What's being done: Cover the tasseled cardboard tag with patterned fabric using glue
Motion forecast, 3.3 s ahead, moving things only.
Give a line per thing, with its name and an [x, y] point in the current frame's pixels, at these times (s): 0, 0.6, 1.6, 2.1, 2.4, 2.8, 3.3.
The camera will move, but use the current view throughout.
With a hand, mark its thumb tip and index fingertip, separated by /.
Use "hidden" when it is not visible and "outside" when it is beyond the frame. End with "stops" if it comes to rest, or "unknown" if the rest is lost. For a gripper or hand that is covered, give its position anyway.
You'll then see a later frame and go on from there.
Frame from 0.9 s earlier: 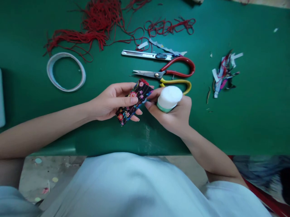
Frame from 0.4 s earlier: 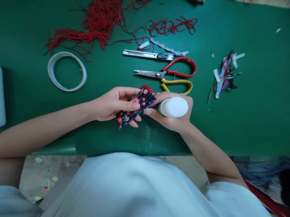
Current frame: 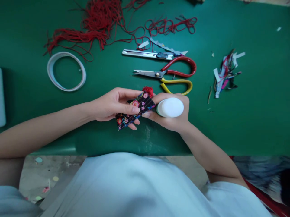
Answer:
floral fabric-covered tag with red tassel: [135, 109] [135, 110] [137, 100] [138, 101] [137, 100] [134, 99] [133, 99]
white and green glue bottle: [170, 108] [169, 109] [169, 106] [171, 101] [171, 101] [262, 62] [236, 14]
left hand: [143, 111]/[154, 96] [144, 112]/[154, 97] [146, 102]/[148, 83] [146, 106]/[151, 88] [146, 104]/[148, 88] [142, 98]/[146, 83] [143, 97]/[142, 90]
right hand: [138, 117]/[150, 109] [137, 116]/[147, 109] [143, 106]/[149, 109] [143, 105]/[152, 107] [142, 104]/[152, 107] [246, 54]/[223, 55] [217, 1]/[211, 20]

